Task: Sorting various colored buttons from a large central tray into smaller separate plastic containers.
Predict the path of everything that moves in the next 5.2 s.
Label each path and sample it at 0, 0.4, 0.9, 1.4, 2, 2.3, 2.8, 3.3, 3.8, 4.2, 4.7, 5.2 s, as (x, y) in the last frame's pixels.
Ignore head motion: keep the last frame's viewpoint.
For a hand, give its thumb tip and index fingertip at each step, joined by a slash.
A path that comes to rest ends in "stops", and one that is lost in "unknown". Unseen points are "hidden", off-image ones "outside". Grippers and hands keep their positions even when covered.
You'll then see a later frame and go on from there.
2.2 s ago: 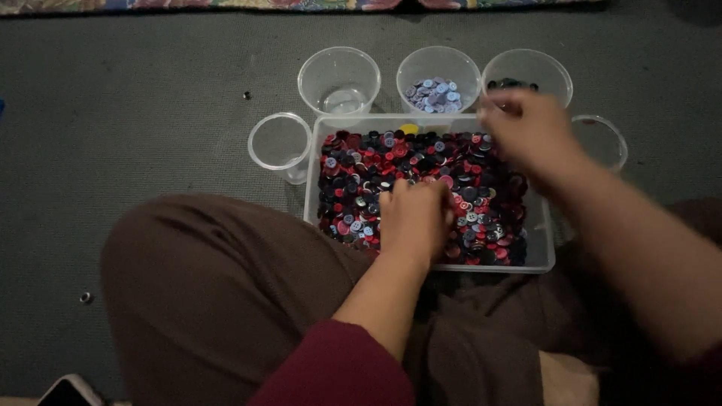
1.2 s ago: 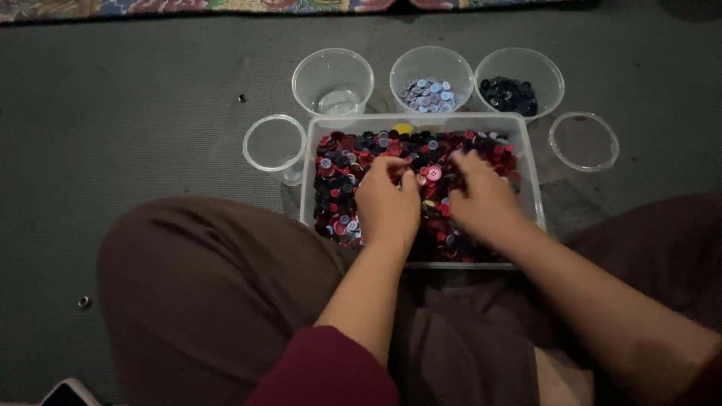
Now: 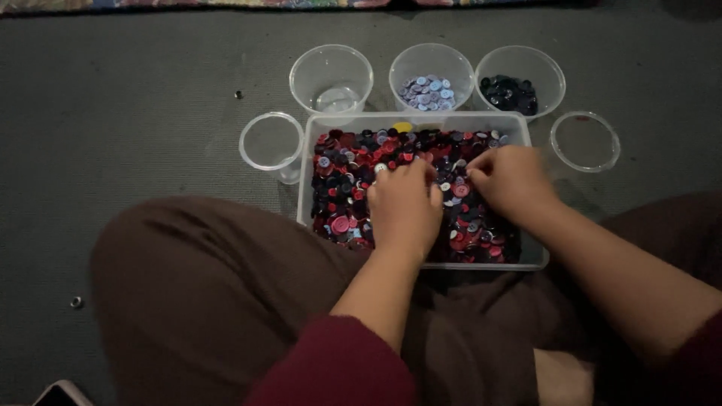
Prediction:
tall clear plastic cup: (579, 148) (579, 148) (579, 148) (579, 148) (579, 148) (579, 148) (579, 148) (579, 148) (579, 148) (579, 148) (579, 148) (576, 193)
small lavender button: hidden hidden hidden hidden hidden hidden hidden (481, 155) (477, 149) (466, 166) hidden hidden
left hand: (435, 190)/(430, 181) (445, 183)/(452, 175) (466, 181)/(464, 185) (470, 189)/(463, 186) (434, 137)/(433, 151) (431, 113)/(409, 107) (438, 195)/(442, 194) (443, 190)/(439, 192) (432, 180)/(428, 178) (437, 186)/(421, 173) (427, 174)/(430, 170) (431, 136)/(406, 127)
right hand: (472, 177)/(473, 174) (488, 181)/(492, 177) (496, 189)/(493, 182) (495, 187)/(490, 177) (481, 111)/(479, 105) (495, 149)/(496, 153) (482, 175)/(478, 169) (489, 159)/(490, 139) (486, 153)/(485, 134) (473, 170)/(472, 150) (468, 134)/(468, 123) (482, 214)/(522, 168)

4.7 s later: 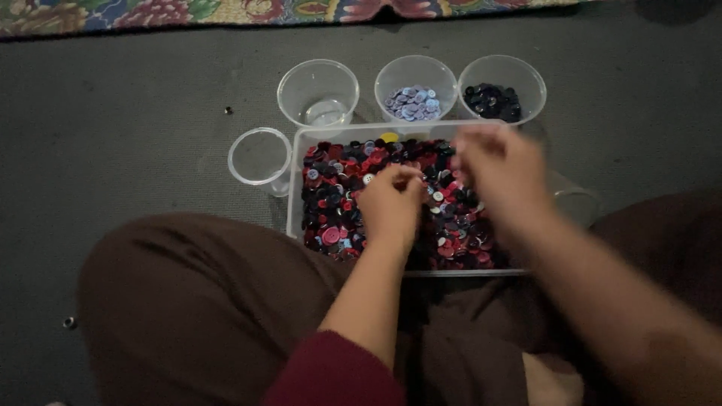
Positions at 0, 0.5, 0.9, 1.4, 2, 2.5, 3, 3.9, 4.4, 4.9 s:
tall clear plastic cup: (570, 203) (559, 205) (554, 167) (567, 145) (567, 158) stops
left hand: (417, 186)/(420, 182) (419, 149)/(395, 141) (412, 176)/(393, 167) (424, 201)/(414, 188) (425, 218)/(420, 207) (410, 212)/(405, 199) (400, 208)/(397, 195) (371, 195)/(349, 177) (393, 191)/(371, 185) (373, 197)/(369, 194)
right hand: (454, 148)/(454, 136) (471, 226)/(509, 179) (477, 214)/(511, 179) (518, 187)/(507, 170) (459, 188)/(454, 175) (439, 231)/(426, 213) (437, 214)/(436, 184) (450, 164)/(453, 149) (398, 247)/(387, 219) (477, 203)/(466, 188)

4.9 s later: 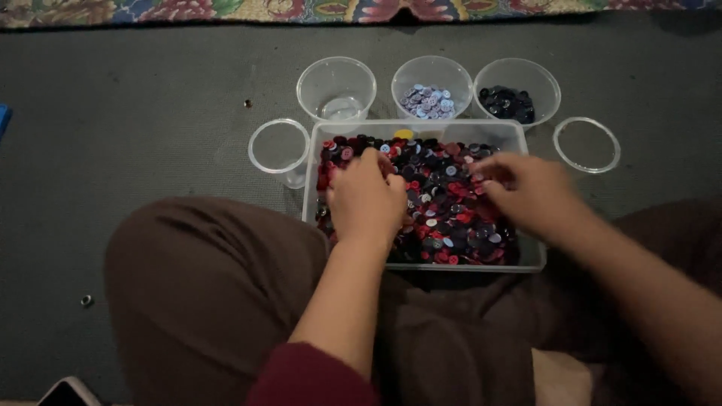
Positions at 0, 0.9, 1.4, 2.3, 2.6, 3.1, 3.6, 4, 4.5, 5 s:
small lavender button: hidden hidden hidden hidden (424, 168) (437, 148) hidden hidden hidden hidden
left hand: (389, 179)/(385, 177) (386, 201)/(340, 172) (407, 207)/(361, 175) (407, 170)/(400, 164) (404, 172)/(394, 167) (407, 174)/(399, 177) (433, 91)/(419, 77) (395, 165)/(384, 158) (394, 186)/(380, 173) (409, 174)/(411, 185)
right hand: (489, 190)/(479, 176) (493, 211)/(489, 207) (449, 209)/(455, 197) (454, 91)/(457, 91) (428, 174)/(422, 156) (443, 151)/(442, 155) (439, 188)/(437, 173) (439, 180)/(441, 177) (467, 106)/(475, 90) (460, 190)/(450, 187)

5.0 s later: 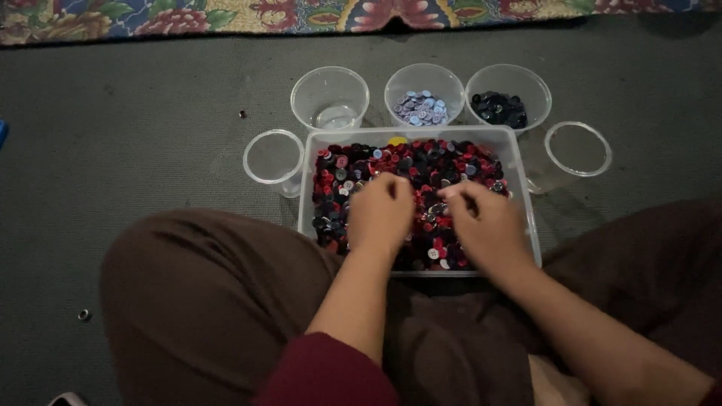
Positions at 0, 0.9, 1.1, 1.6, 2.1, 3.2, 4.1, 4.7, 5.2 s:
small light blue button: hidden hidden hidden (387, 191) (400, 157) hidden hidden hidden hidden
left hand: (401, 184)/(404, 195) (345, 152)/(346, 159) (341, 164)/(343, 167) (357, 189)/(366, 190) (363, 193)/(367, 192) (406, 200)/(414, 199) (399, 232)/(396, 228) (393, 231)/(398, 230) (402, 222)/(404, 223)
right hand: (453, 199)/(443, 196) (427, 220)/(422, 215) (399, 233)/(394, 226) (401, 197)/(397, 187) (408, 160)/(413, 162) (429, 245)/(419, 235) (456, 232)/(455, 229) (452, 238)/(449, 231) (450, 248)/(437, 237)

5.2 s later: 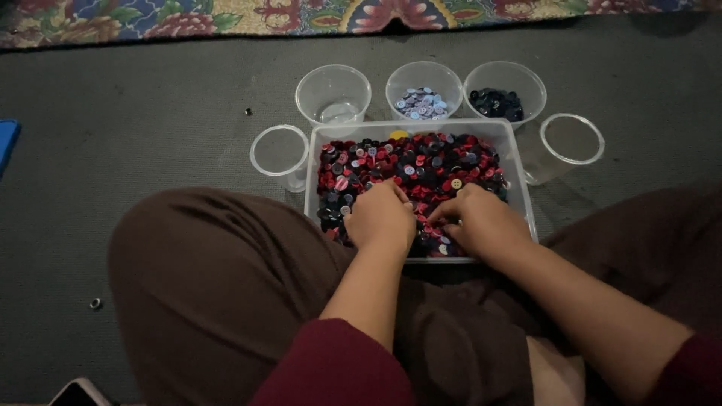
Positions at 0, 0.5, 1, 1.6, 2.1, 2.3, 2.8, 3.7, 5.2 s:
small lavender button: hidden hidden (461, 198) (450, 173) hidden hidden hidden hidden hidden
left hand: (404, 208)/(406, 210) (400, 208)/(402, 212) (398, 211)/(403, 201) (399, 202)/(401, 201) (388, 188)/(389, 194) (392, 188)/(394, 192) (379, 198)/(389, 202) (392, 197)/(388, 202) (379, 222)/(358, 203)
right hand: (450, 234)/(437, 225) (448, 233)/(450, 230) (464, 204)/(462, 192) (458, 175)/(453, 171) (439, 185)/(436, 172) (427, 221)/(424, 215) (426, 208)/(428, 207) (437, 224)/(441, 209) (467, 243)/(483, 242)

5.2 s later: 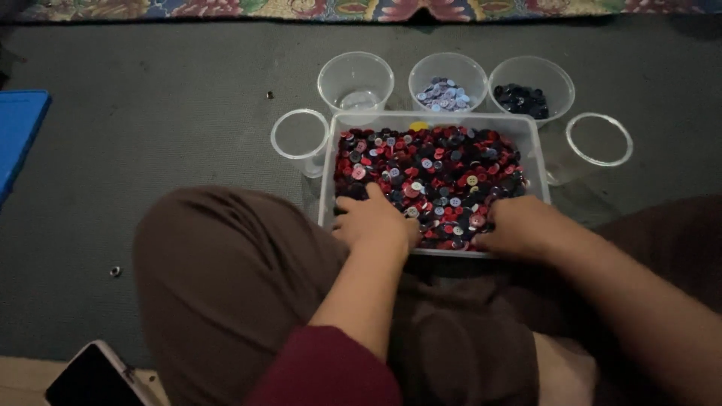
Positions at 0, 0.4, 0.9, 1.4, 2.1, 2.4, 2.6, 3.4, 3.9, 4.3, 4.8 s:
small lavender button: hidden hidden hidden hidden hidden hidden hidden hidden (462, 157) (488, 88) hidden
left hand: (390, 213)/(371, 192) (437, 197)/(413, 191) (412, 185)/(406, 172) (422, 194)/(419, 186) (407, 186)/(405, 179) (407, 185)/(404, 176) (389, 174)/(388, 163) (427, 147)/(427, 142) (421, 129)/(415, 131) (433, 140)/(430, 148) (440, 144)/(435, 142)
right hand: (479, 240)/(497, 239) (447, 202)/(458, 206) (482, 205)/(480, 192) (444, 220)/(440, 203) (455, 188)/(446, 180) (447, 192)/(434, 169) (465, 192)/(435, 187) (463, 174)/(465, 167) (465, 163)/(466, 161) (483, 93)/(488, 93) (486, 164)/(488, 155)

